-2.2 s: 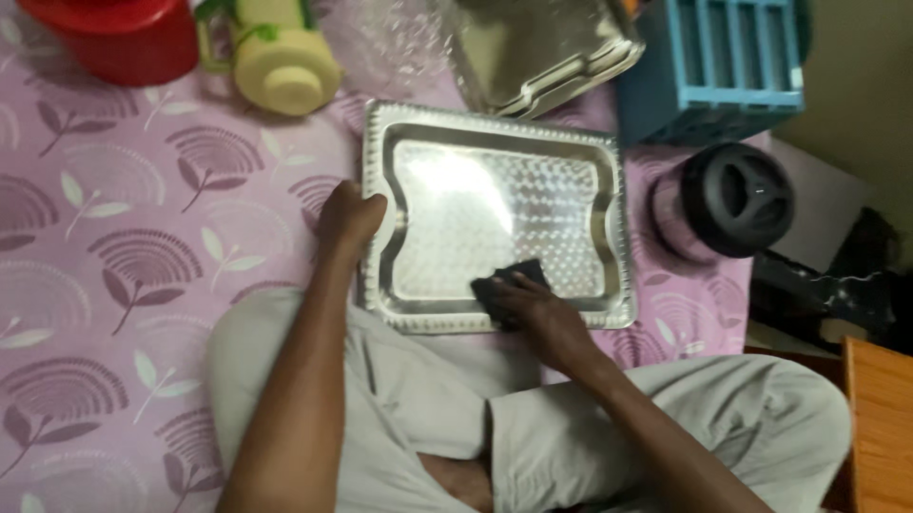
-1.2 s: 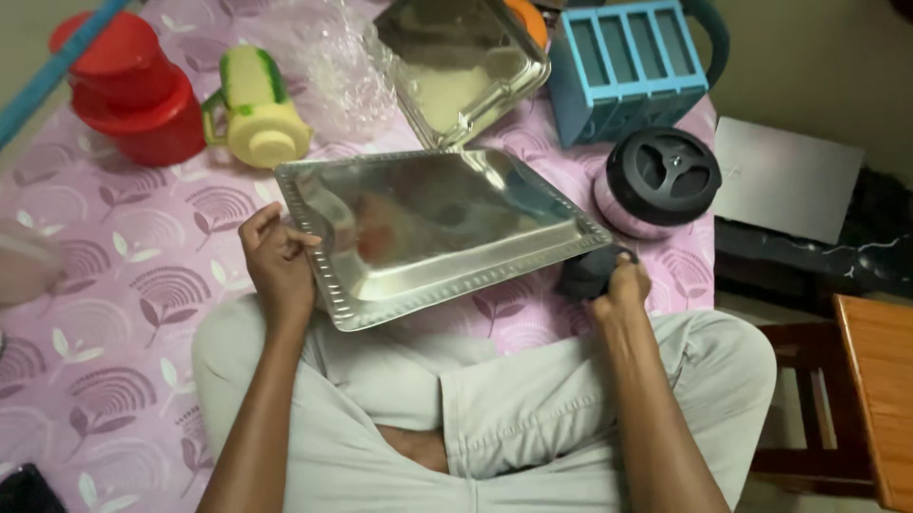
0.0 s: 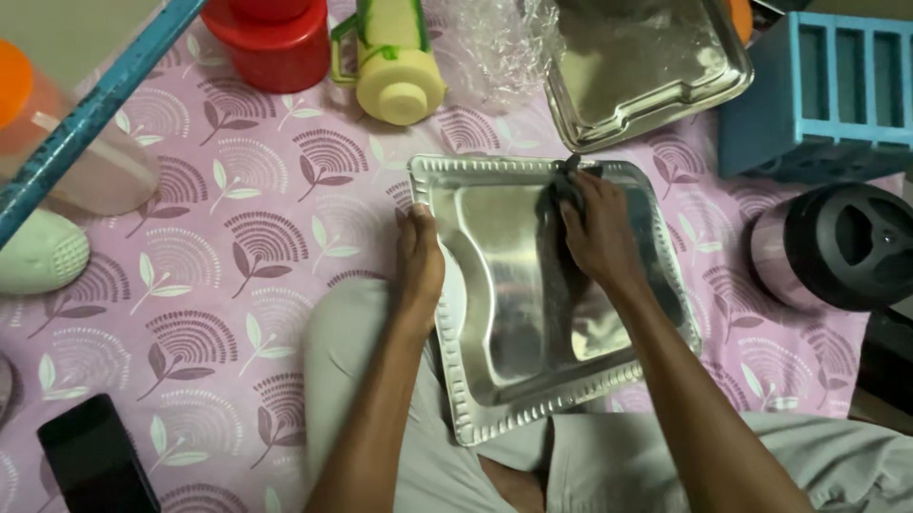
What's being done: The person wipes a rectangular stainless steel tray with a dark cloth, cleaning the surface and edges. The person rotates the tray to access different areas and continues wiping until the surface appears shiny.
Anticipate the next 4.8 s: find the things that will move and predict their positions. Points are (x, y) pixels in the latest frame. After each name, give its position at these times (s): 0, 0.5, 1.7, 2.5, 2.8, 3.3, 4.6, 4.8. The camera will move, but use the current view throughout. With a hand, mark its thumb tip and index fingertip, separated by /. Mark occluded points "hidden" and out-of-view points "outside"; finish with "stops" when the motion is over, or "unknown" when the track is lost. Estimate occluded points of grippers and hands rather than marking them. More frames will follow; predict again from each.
rectangular stainless steel tray with ridged rim: (549, 285) (549, 287) (545, 272) (554, 279) (552, 272) (552, 267) (533, 267) (529, 268)
dark wiping cloth: (571, 188) (435, 168) (461, 240) (481, 300) (471, 360) (471, 346) (651, 323) (694, 296)
left hand: (418, 208)/(410, 206) (397, 209)/(402, 204) (386, 199)/(416, 188) (405, 196)/(420, 187) (424, 202)/(447, 196) (408, 196)/(424, 195) (407, 204)/(415, 204) (408, 207)/(418, 207)
right hand: (559, 207)/(564, 175) (431, 193)/(417, 169) (456, 296)/(435, 249) (462, 352)/(447, 292) (465, 425)/(450, 352) (473, 412)/(448, 351) (628, 324)/(662, 314) (677, 296)/(688, 283)

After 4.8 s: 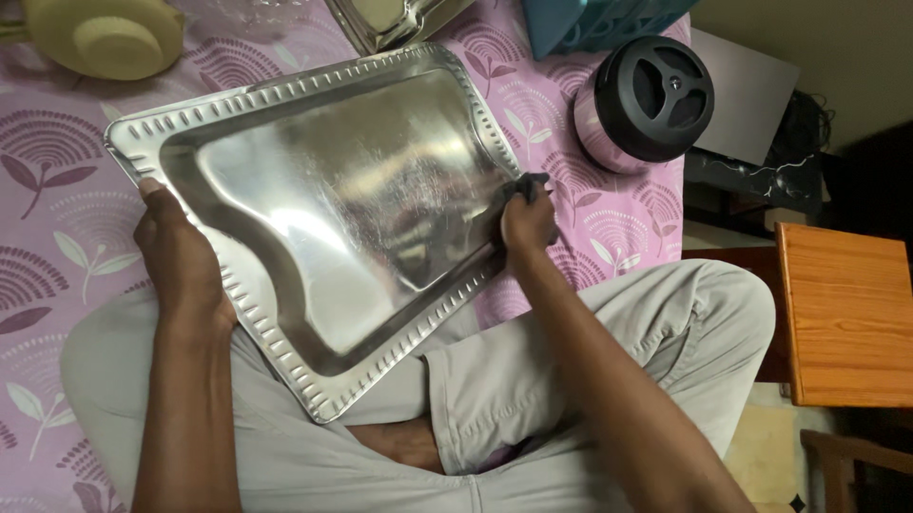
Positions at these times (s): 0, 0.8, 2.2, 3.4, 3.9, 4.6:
rectangular stainless steel tray with ridged rim: (349, 214) (349, 223) (356, 217) (375, 247) stops
dark wiping cloth: (531, 192) (484, 176) (329, 88) (256, 131) (224, 128) (186, 155)
left hand: (147, 184)/(182, 179) (151, 187)/(184, 182) (189, 176)/(225, 186) (145, 182)/(187, 174) (133, 179)/(184, 168) (109, 191)/(165, 175)
right hand: (516, 197)/(524, 181) (479, 182)/(478, 171) (299, 122)/(297, 98) (283, 164)/(252, 129) (247, 156)/(230, 128) (176, 211)/(142, 150)

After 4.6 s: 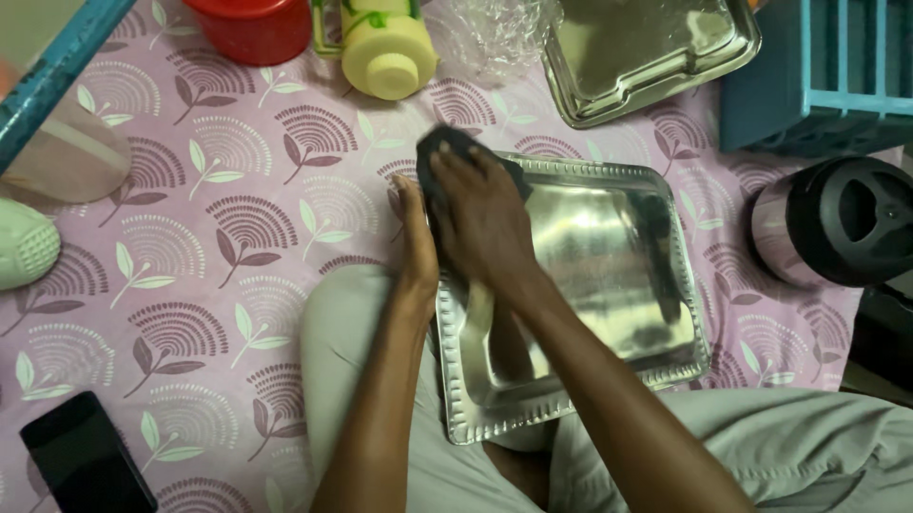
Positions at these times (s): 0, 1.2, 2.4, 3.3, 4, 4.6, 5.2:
rectangular stainless steel tray with ridged rim: (571, 285) (569, 275) (553, 281) (552, 282) (544, 287) (547, 297) (568, 299)
dark wiping cloth: (464, 171) (492, 356) (597, 236) (667, 287) (639, 191) (520, 164) (655, 249)
left hand: (398, 184)/(410, 177) (380, 182)/(420, 167) (377, 172)/(418, 152) (404, 165)/(451, 151) (398, 165)/(446, 156) (403, 173)/(439, 165) (496, 183)/(468, 126)
right hand: (438, 212)/(435, 160) (474, 439)/(455, 353) (571, 255)/(591, 214) (637, 286)/(666, 265) (607, 212)/(622, 178) (512, 204)/(513, 166) (630, 267)/(655, 235)

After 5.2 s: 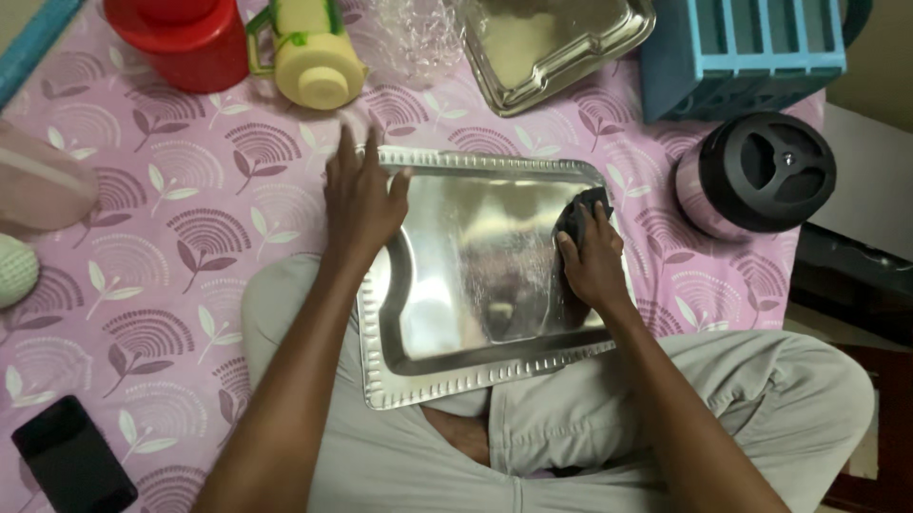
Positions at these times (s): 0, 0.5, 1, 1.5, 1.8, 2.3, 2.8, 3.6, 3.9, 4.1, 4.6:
rectangular stainless steel tray with ridged rim: (492, 271) (491, 263) (494, 270) (487, 271) (492, 264) (484, 256) (481, 251) stops
dark wiping cloth: (582, 218) (575, 204) (512, 182) (478, 238) (578, 206) (577, 211) (580, 204) (584, 224) (427, 221) (440, 208) (501, 251)
left hand: (409, 172)/(375, 124) (397, 138)/(383, 154) (406, 139)/(394, 153) (360, 160)/(336, 134) (356, 184)/(345, 147) (351, 168)/(347, 158) (360, 168)/(348, 146) (368, 159)/(355, 124) stops
right hand: (561, 237)/(582, 206) (558, 215)/(571, 187) (491, 221)/(495, 181) (466, 283)/(462, 239) (538, 229)/(552, 191) (540, 236)/(552, 198) (541, 223)/(557, 190) (551, 230)/(586, 202) (404, 272)/(405, 221) (432, 262)/(428, 217) (452, 294)/(488, 235)

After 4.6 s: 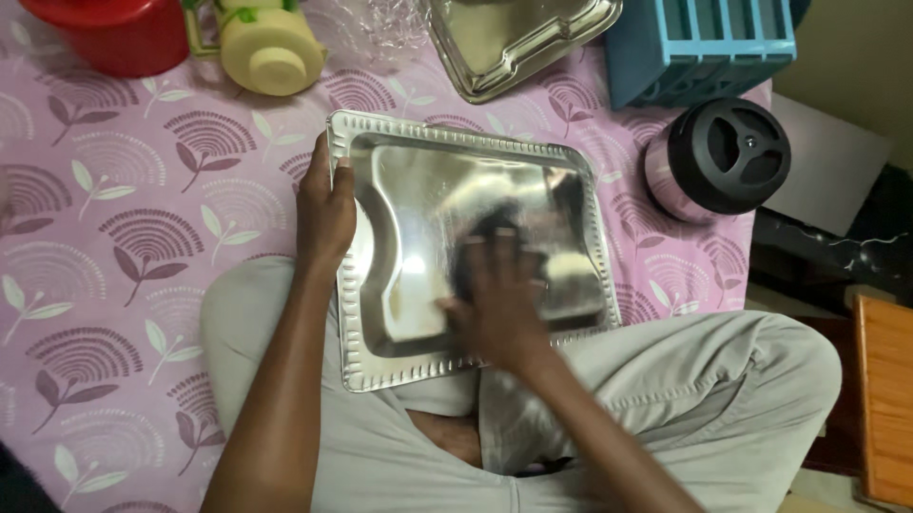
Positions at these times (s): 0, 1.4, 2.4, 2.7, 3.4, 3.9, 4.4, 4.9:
dark wiping cloth: (494, 254) (530, 255) (440, 240) (561, 221) (567, 220) (506, 190) (452, 260) (572, 222)
right hand: (445, 301)/(479, 237) (478, 299)/(515, 239) (412, 307)/(418, 240) (507, 257)/(546, 209) (517, 265)/(524, 231) (475, 233)/(494, 181) (406, 331)/(433, 247) (512, 254)/(562, 204)

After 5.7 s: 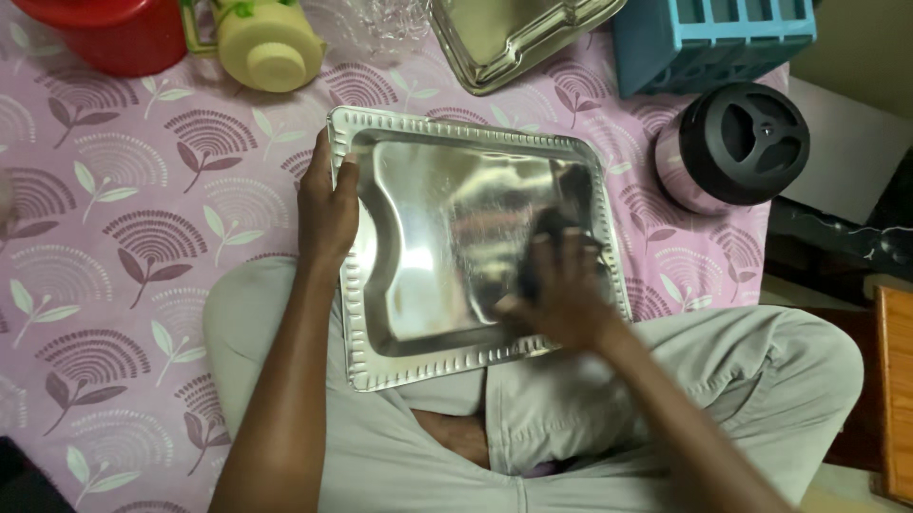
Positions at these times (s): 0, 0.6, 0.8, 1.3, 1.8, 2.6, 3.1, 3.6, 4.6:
rectangular stainless steel tray with ridged rim: (478, 245) (476, 244) (479, 241) (481, 227) (456, 184) (456, 178) (470, 175) (457, 178) (479, 183)
dark wiping cloth: (553, 254) (558, 234) (428, 272) (541, 264) (507, 186) (543, 208) (564, 251) (536, 264) (480, 280)
left hand: (351, 159)/(333, 121) (353, 160)/(336, 121) (351, 161)/(334, 122) (355, 152)/(335, 116) (339, 157)/(316, 138) (356, 159)/(314, 115) (361, 155)/(321, 114) (357, 159)/(318, 118) (365, 160)/(329, 123)
right hand: (496, 311)/(530, 234) (491, 289)/(514, 219) (387, 376)/(401, 279) (487, 320)/(514, 249) (474, 233)/(492, 178) (504, 236)/(529, 194) (505, 263)/(572, 233) (488, 297)/(539, 253) (481, 330)/(482, 274)

